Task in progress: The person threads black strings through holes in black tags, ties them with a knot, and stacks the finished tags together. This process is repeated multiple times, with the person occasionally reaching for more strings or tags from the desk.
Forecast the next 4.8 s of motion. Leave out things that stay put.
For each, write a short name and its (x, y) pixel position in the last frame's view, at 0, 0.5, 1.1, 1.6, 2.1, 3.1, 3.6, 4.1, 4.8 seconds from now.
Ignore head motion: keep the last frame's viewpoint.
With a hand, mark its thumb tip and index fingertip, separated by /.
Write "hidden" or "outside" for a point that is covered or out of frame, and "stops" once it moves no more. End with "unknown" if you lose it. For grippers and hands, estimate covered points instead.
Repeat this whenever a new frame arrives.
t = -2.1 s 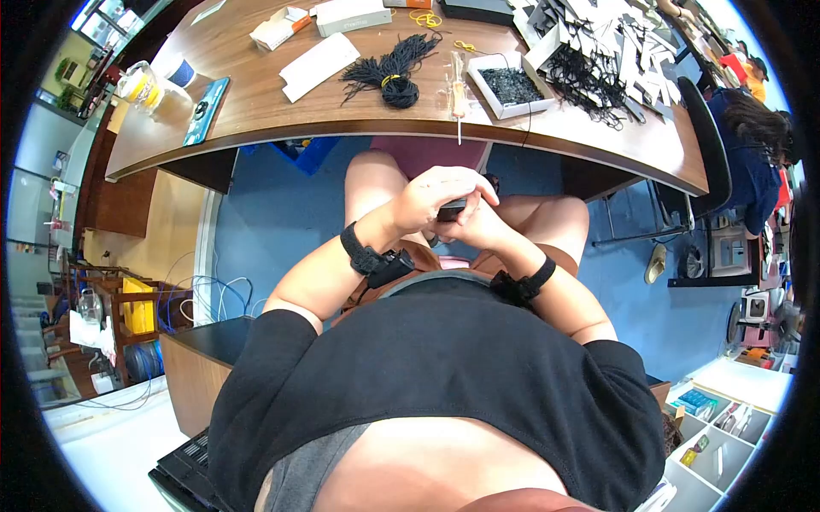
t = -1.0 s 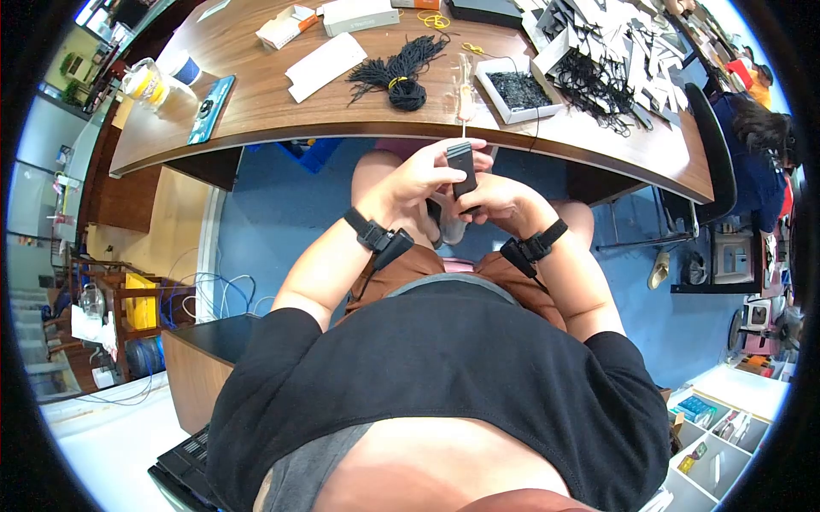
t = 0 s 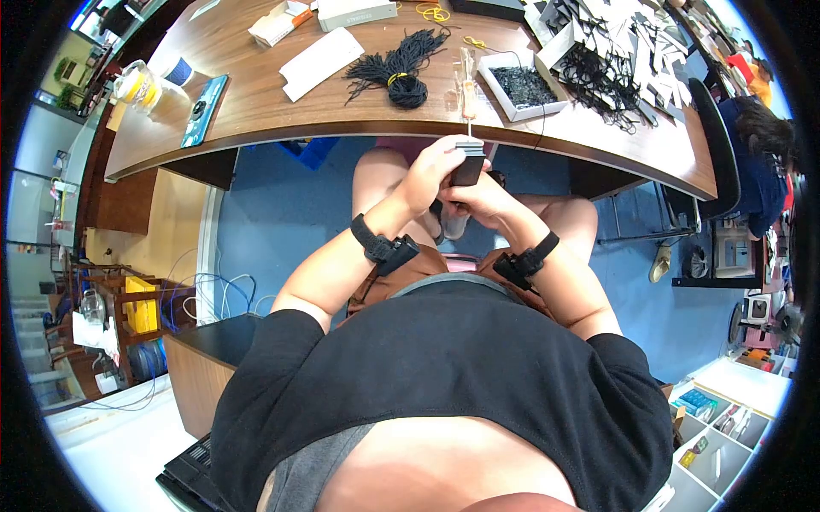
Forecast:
stack of black tags: (468, 165) (463, 165) (471, 166) (468, 159) (468, 162) (469, 152) (472, 154) (469, 142) (469, 142)
left hand: (457, 146)/(479, 145) (458, 169)/(462, 143) (460, 168)/(460, 144) (467, 164)/(464, 141) (463, 162)/(464, 143) (461, 153)/(464, 146) (461, 152)/(464, 145) (458, 142)/(439, 131) (301, 87)/(290, 79)
right hand: (444, 194)/(445, 189) (443, 188)/(442, 186) (449, 193)/(446, 193) (450, 181)/(449, 178) (462, 179)/(449, 176) (453, 166)/(451, 171) (452, 171)/(452, 172) (483, 185)/(498, 169) (519, 121)/(519, 125)

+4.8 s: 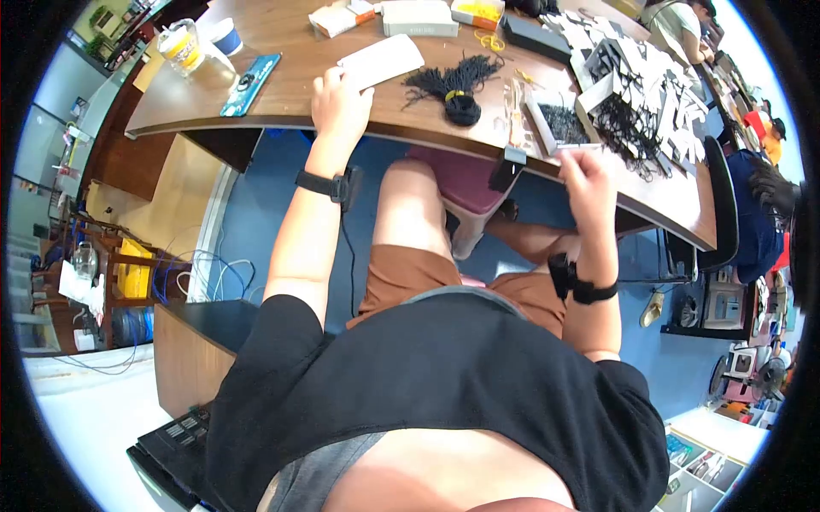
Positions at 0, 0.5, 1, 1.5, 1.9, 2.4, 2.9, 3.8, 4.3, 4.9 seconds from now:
black string: (583, 154) (583, 154) (583, 154) (583, 154) (590, 154) (582, 112) (527, 216) (572, 206) (555, 197) (532, 190)
left hand: (363, 82)/(353, 72) (369, 88)/(364, 82) (511, 188)/(511, 193) (555, 221)/(553, 231) (540, 210)/(540, 220) (536, 163)/(553, 200) (527, 178)/(543, 190) (537, 212)/(545, 228) (530, 210)/(533, 206) (509, 190)/(517, 201)
right hand: (561, 155)/(559, 159) (585, 131)/(594, 134) (563, 123)/(575, 127) (573, 125)/(581, 131) (570, 109)/(581, 115) (567, 120)/(573, 125) (508, 239)/(513, 235) (550, 203)/(549, 209) (535, 200)/(537, 205) (519, 196)/(513, 182)

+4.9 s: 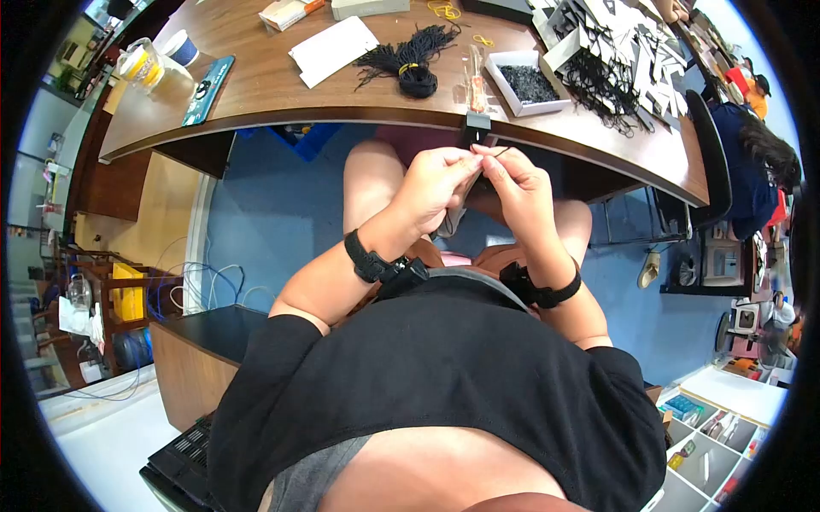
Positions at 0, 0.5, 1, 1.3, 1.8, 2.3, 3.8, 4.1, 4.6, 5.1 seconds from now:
black string: (492, 154) (479, 160) (374, 118) (405, 116) (509, 160) (534, 176) (506, 156) (505, 156) (489, 136) (487, 135)
pale paper tag: hidden hidden hidden hidden hidden (334, 43) (517, 163) (479, 142) (482, 147) (485, 151)
left hand: (472, 158)/(482, 169) (475, 174)/(480, 180) (377, 132)/(382, 135) (398, 130)/(403, 125) (346, 64)/(330, 40) (341, 65)/(329, 52) (502, 167)/(517, 163) (498, 169)/(503, 172) (488, 138)/(494, 143) (482, 140)/(488, 144)
right hand: (483, 162)/(476, 149) (480, 162)/(472, 162) (383, 115)/(371, 112) (422, 110)/(411, 111) (512, 156)/(497, 154) (529, 171)/(515, 171) (503, 166)/(493, 158) (508, 161)/(492, 157) (526, 94)/(531, 92) (536, 82)/(536, 84)

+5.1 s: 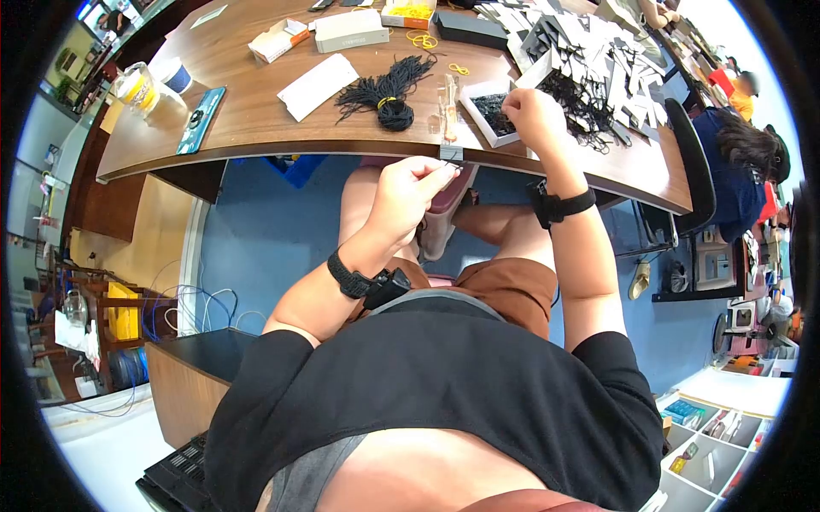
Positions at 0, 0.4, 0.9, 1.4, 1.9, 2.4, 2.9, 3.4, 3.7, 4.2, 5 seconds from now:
black string: (455, 165) (448, 152) (447, 150) (447, 156) (454, 170) (452, 183) stops
left hand: (450, 170)/(456, 173) (449, 165)/(453, 165) (444, 164)/(450, 163) (442, 171)/(449, 167) (452, 180)/(460, 183) (454, 193)/(456, 200) (442, 195)/(448, 207) (440, 197)/(443, 212) (447, 197)/(447, 210) (449, 195)/(452, 210) (443, 204)/(441, 205)
right hand: (508, 108)/(508, 110) (518, 95)/(521, 95) (502, 93)/(506, 91) (479, 166)/(477, 143) (465, 180)/(466, 169) (460, 175)/(460, 179) (465, 195)/(455, 169) (462, 199)/(461, 187) (462, 204)/(458, 184) (464, 204)/(461, 180) (475, 190)/(469, 167)

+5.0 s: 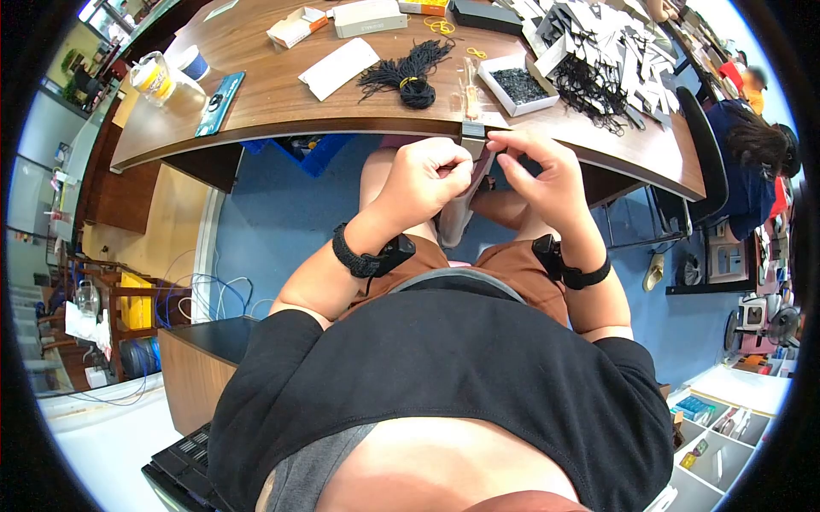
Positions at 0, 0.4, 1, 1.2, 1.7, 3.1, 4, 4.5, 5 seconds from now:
black string: (480, 156) (482, 157) (492, 170) (486, 169) (470, 178) (487, 151) (495, 168) (483, 171) (469, 155)
left hand: (469, 172)/(467, 173) (473, 165)/(473, 168) (485, 170)/(490, 172) (483, 178)/(485, 175) (477, 185)/(477, 179) (478, 155)/(482, 159) (487, 168)/(489, 164) (469, 164)/(469, 166) (458, 159)/(466, 159)
right hand: (500, 158)/(494, 136) (489, 167)/(490, 153) (503, 183)/(503, 175) (495, 172)/(495, 165) (491, 180)/(492, 187) (495, 163)/(496, 154) (522, 151)/(515, 147) (503, 176)/(504, 168) (479, 162)/(478, 162)

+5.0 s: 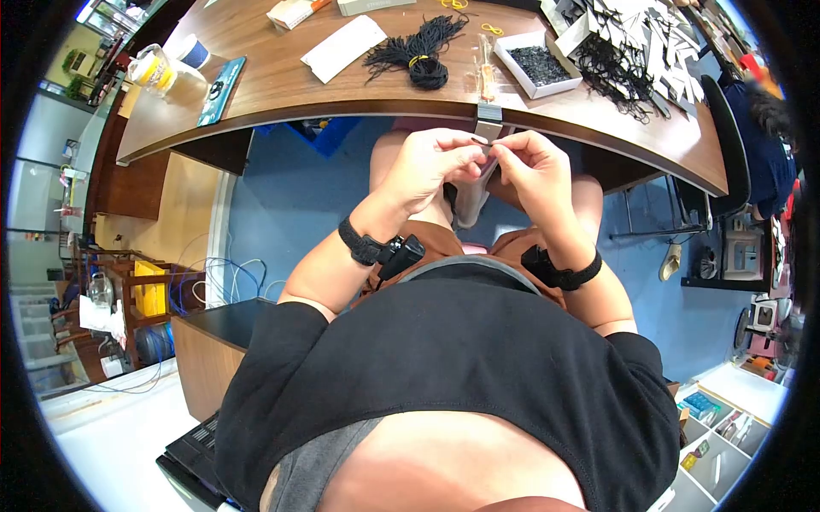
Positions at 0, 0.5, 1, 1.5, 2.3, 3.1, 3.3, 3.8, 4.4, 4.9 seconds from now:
black string: (484, 142) (475, 148) (486, 131) (489, 140) (490, 139) (486, 141) (483, 149) (482, 147) (480, 155) (467, 158)
pale paper tag: (487, 132) (487, 132) (487, 132) (487, 132) (487, 132) (474, 133) (480, 148) (479, 148) (476, 163) (477, 155)
left hand: (472, 147)/(481, 146) (475, 155)/(477, 156) (481, 133)/(478, 131) (483, 144)/(485, 144) (485, 148)/(485, 143) (483, 155)/(483, 151) (482, 158)/(481, 155) (484, 160)/(483, 160) (474, 164)/(477, 167) (453, 160)/(452, 167)
right hand: (495, 150)/(495, 149) (486, 155)/(488, 146) (493, 131)/(491, 138) (492, 148)/(497, 148) (486, 150)/(487, 148) (498, 139)/(499, 132) (499, 141)/(501, 133) (495, 135)/(498, 135) (488, 138)/(489, 141) (507, 144)/(484, 129)

